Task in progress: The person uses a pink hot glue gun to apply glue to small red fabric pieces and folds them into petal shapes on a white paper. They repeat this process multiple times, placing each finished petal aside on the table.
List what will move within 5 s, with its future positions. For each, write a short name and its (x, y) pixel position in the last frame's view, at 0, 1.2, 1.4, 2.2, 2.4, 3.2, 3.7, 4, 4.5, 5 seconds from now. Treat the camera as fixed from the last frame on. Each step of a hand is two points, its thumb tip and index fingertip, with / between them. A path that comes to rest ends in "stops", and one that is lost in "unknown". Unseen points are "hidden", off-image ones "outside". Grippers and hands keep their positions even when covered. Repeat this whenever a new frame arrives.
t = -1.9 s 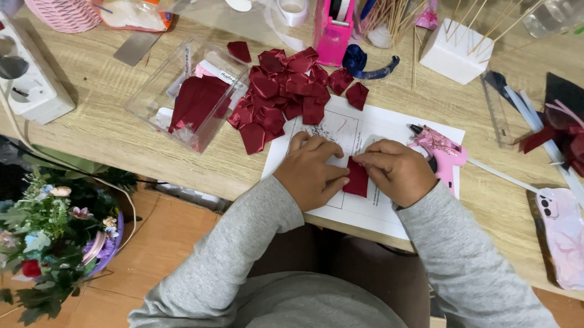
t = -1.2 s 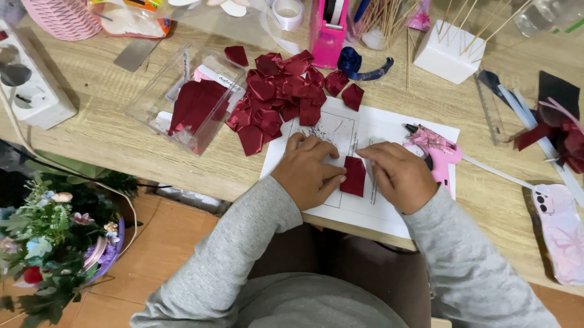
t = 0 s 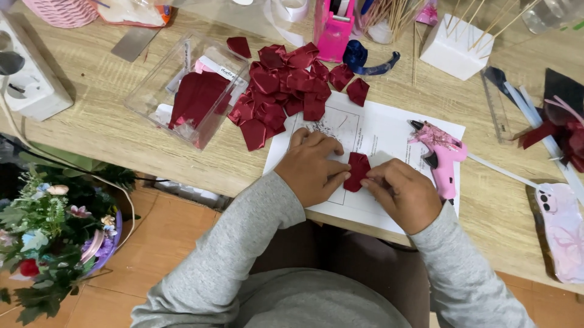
left hand: (346, 175)/(346, 170) (346, 175)/(346, 171) (346, 175)/(345, 171) (348, 173)/(345, 169) (347, 173)/(345, 169) (346, 171)/(348, 165) (337, 162)/(351, 157) (339, 164)/(352, 157) (336, 161)/(352, 148) (351, 157)/(346, 150)
right hand: (365, 184)/(367, 177) (351, 224)/(361, 180) (350, 224)/(359, 181) (362, 191)/(356, 174) (358, 188)/(352, 172) (362, 174)/(358, 173) (365, 181)/(355, 176) (377, 186)/(356, 176) (394, 195)/(391, 169) (384, 203)/(376, 184)

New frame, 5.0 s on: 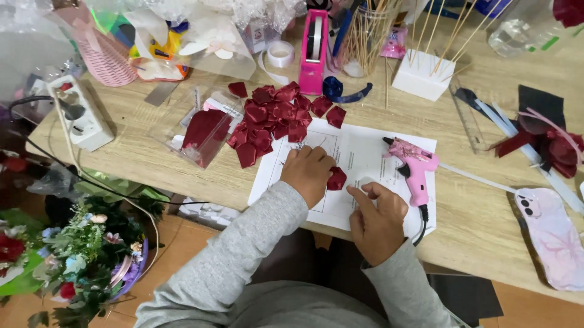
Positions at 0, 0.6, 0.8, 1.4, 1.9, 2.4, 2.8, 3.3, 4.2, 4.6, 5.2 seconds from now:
pink hot glue gun: (415, 161) (415, 161) (415, 161) (415, 161) (415, 161) (417, 159) (415, 155) (403, 174) (399, 174) (390, 170) (387, 168)
red satin fabric piece: (336, 179) (289, 129) (272, 112) stops
red satin fabric piece: hidden hidden hidden hidden (205, 103) (348, 181) stops
left hand: (331, 170)/(329, 165) (259, 101)/(259, 96) (222, 97)/(224, 91) (198, 120)/(192, 115) (212, 107)/(204, 108) (346, 194)/(342, 194) (347, 198)/(351, 186) (343, 195)/(347, 187) stops
right hand: (361, 208)/(351, 189) (361, 209)/(349, 193) (361, 208)/(348, 194) (360, 209)/(347, 194) (359, 207)/(348, 194) (404, 182)/(427, 183) (400, 183)/(423, 177) (389, 199)/(389, 197) (376, 193)/(376, 188) (376, 189)/(380, 192) (370, 189)/(378, 192)

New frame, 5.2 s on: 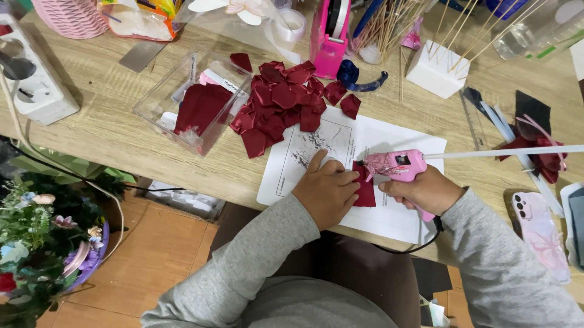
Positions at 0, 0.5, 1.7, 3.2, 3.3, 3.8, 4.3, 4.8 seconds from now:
pink hot glue gun: (401, 168) (417, 170) (407, 206) (424, 208) (433, 201) (417, 153) stops
right hand: (383, 189)/(390, 193) (396, 190)/(402, 195) (384, 231)/(390, 232) (404, 230)/(395, 206) (415, 223)/(407, 200) (418, 171)/(419, 168) (392, 179)/(400, 168) (372, 178)/(373, 170)

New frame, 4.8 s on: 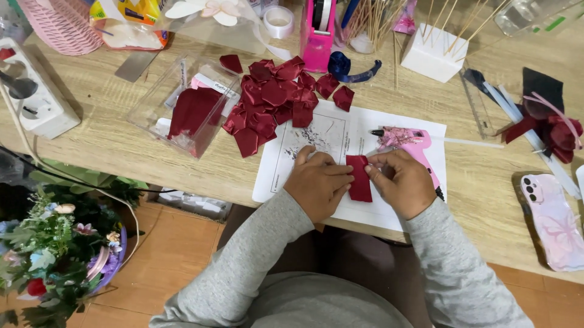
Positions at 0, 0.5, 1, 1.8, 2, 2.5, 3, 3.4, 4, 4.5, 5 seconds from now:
red satin fabric piece: (359, 178) (358, 180) (357, 181) (359, 180) (358, 183) (357, 187) (357, 188) (357, 189) (357, 189) (352, 194) (356, 191)
left hand: (349, 182)/(350, 180) (348, 180)/(348, 177) (349, 183)/(346, 176) (349, 184)/(347, 177) (349, 183)/(347, 177) (348, 181)/(345, 178) (339, 172)/(349, 168) (337, 174)/(347, 173) (335, 173)/(345, 169) (343, 180)/(345, 153) (344, 180)/(344, 152)
right hand: (368, 169)/(370, 160) (365, 171)/(360, 164) (365, 174)/(361, 172) (362, 172)/(361, 155) (361, 174)/(357, 160) (366, 175)/(359, 170) (365, 175)/(361, 174) (363, 177)/(361, 175) (374, 179)/(356, 163) (363, 188)/(343, 167) (374, 187)/(360, 156)

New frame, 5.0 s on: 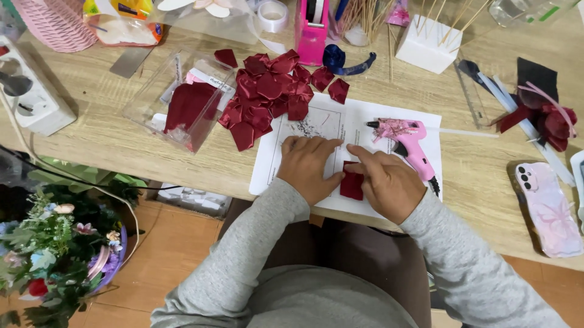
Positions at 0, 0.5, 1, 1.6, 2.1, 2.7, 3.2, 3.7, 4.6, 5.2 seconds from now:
left hand: (340, 171)/(340, 143) (339, 172)/(340, 143) (339, 172)/(341, 145) (340, 172)/(341, 147) (340, 171)/(341, 150) (340, 171)/(341, 151) (341, 173)/(344, 155) (342, 173)/(344, 166) stops
right hand: (370, 177)/(355, 147) (366, 203)/(363, 183) (366, 191)/(362, 177) (360, 188)/(358, 173) (367, 202)/(366, 183) (358, 197)/(361, 180) (359, 195)/(360, 181) (364, 193)/(361, 181) (365, 185)/(362, 177) (356, 183)/(361, 180)

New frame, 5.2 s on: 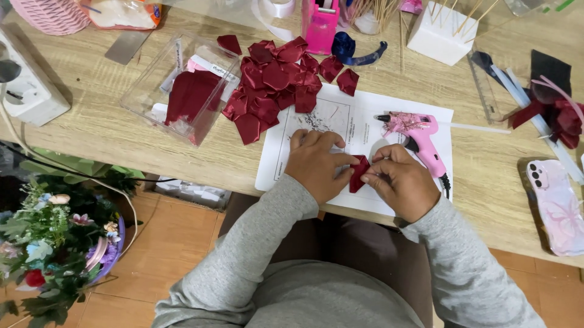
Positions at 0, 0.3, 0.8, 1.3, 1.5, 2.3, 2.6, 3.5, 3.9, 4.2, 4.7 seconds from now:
left hand: (349, 171)/(351, 164) (349, 171)/(351, 164) (350, 171)/(351, 164) (350, 170)/(351, 163) (348, 168)/(352, 163) (345, 166)/(352, 163) (341, 166)/(357, 161) (342, 169)/(363, 158) (346, 162)/(353, 149) (354, 165)/(353, 164) (353, 168)/(352, 169)
right hand: (365, 179)/(369, 176) (363, 178)/(369, 176) (373, 180)/(362, 181) (362, 188)/(362, 181) (362, 183)/(362, 180) (362, 175)/(361, 175) (368, 193)/(358, 179) (356, 212)/(378, 175) (487, 186)/(515, 165) (482, 189)/(504, 169) (457, 192)/(471, 169)

